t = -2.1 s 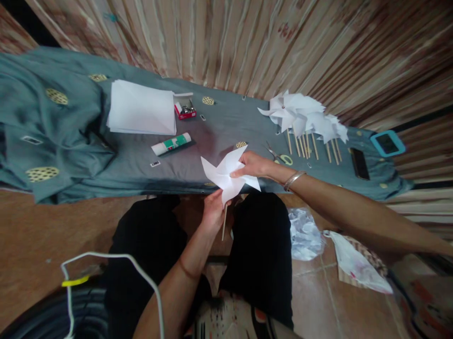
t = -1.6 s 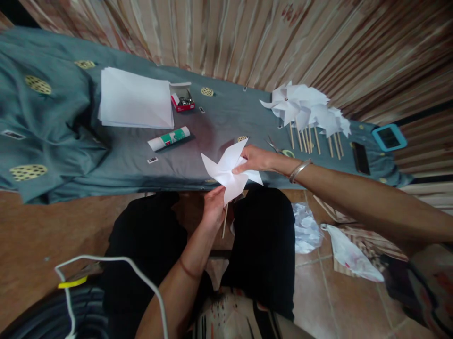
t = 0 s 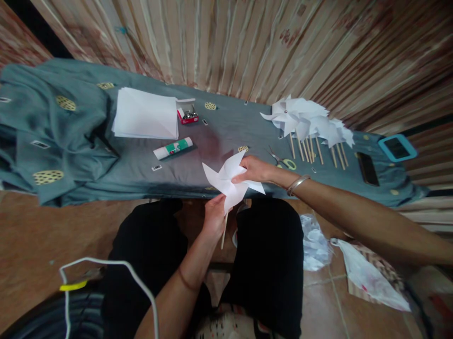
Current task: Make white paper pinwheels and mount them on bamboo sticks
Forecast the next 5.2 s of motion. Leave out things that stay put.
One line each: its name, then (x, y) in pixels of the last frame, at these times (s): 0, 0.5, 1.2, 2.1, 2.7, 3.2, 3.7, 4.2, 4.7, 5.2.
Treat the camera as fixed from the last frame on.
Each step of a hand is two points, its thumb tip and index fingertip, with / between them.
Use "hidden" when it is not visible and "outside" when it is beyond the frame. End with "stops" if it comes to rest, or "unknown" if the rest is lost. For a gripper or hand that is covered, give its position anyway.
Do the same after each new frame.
left hand: (237, 196)/(233, 193) (237, 197)/(234, 194) (238, 201)/(238, 205) (235, 199)/(238, 204) (233, 201)/(236, 210) (236, 199)/(237, 204) (237, 198)/(239, 204) (236, 198)/(241, 205) (235, 198)/(239, 211) (233, 201)/(234, 217)

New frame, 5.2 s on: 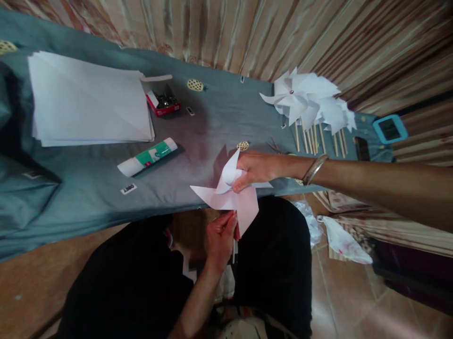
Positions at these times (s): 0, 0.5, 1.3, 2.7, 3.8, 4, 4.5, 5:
white paper pinwheel on a bamboo stick: (231, 190) (232, 192) (252, 184) (261, 94) (265, 106) (281, 107) (268, 105) (276, 105)
left hand: (238, 215)/(239, 234) (242, 216)/(244, 221) (260, 223)/(256, 217) (252, 170)/(248, 160) (253, 164)/(245, 157) (258, 165)/(250, 159) (252, 161)/(245, 155) (250, 161)/(246, 154)
right hand: (235, 191)/(238, 188) (235, 194)/(237, 187) (291, 150)/(273, 138) (261, 180)/(249, 176) (304, 140)/(291, 138) (305, 144)/(286, 135) (302, 151)/(286, 154) (300, 154)/(282, 142)

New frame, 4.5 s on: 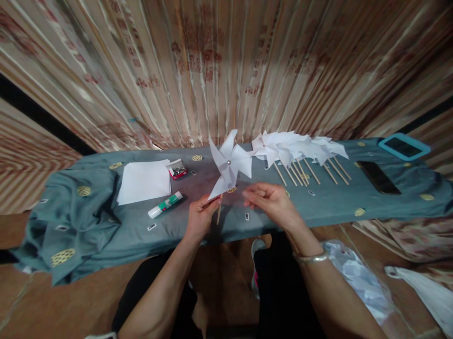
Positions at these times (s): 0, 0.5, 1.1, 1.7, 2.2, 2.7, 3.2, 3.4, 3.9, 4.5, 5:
white paper pinwheel on a bamboo stick: (228, 166) (228, 167) (236, 173) (229, 169) (231, 170) (230, 169) (228, 169) (230, 169) (227, 170) (234, 171) (235, 174)
left hand: (223, 201)/(222, 197) (223, 201)/(223, 196) (229, 206)/(229, 204) (225, 203)/(224, 199) (227, 204)/(225, 200) (228, 205)/(226, 201) (226, 205)/(224, 201) (227, 204)/(226, 200) (224, 204)/(224, 201) (228, 204)/(228, 200) (227, 208)/(227, 205)
right hand: (240, 191)/(241, 193) (238, 193)/(239, 185) (253, 177)/(255, 166) (247, 191)/(246, 182) (243, 191)/(245, 190) (236, 196)/(241, 201) (247, 195)/(251, 208) (234, 199)/(238, 209) (257, 202)/(252, 211) (243, 195)/(241, 191) (259, 177)/(259, 177)

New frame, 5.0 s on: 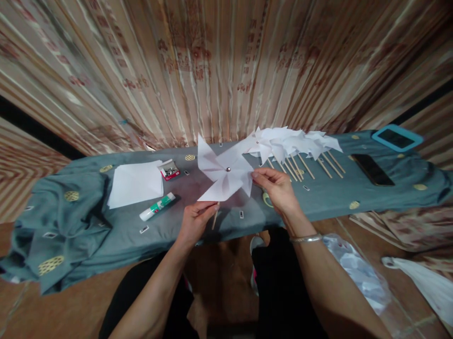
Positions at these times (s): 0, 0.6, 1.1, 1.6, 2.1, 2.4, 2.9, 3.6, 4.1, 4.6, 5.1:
white paper pinwheel on a bamboo stick: (226, 172) (225, 170) (227, 170) (225, 169) (223, 170) (226, 173) (217, 168) (221, 170) (222, 170) (224, 173) (210, 169)
right hand: (250, 175)/(251, 175) (225, 193)/(228, 197) (236, 182)/(244, 192) (224, 189)/(231, 196) (252, 173)/(253, 174) (252, 174)/(252, 168) (222, 208)/(221, 210) (243, 181)/(246, 173) (238, 186)/(239, 177) (240, 184)/(244, 176) (216, 222)/(219, 223)

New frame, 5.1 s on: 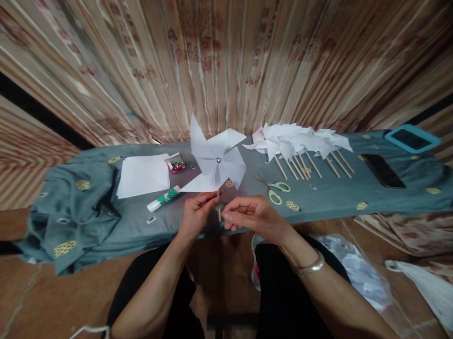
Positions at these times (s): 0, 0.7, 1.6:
white paper pinwheel on a bamboo stick: (217, 163) (228, 166) (249, 131)
left hand: (220, 199)/(220, 194) (228, 200)/(228, 198) (239, 191)/(234, 179)
right hand: (224, 214)/(227, 216) (236, 187)/(236, 185) (251, 178)/(253, 185)

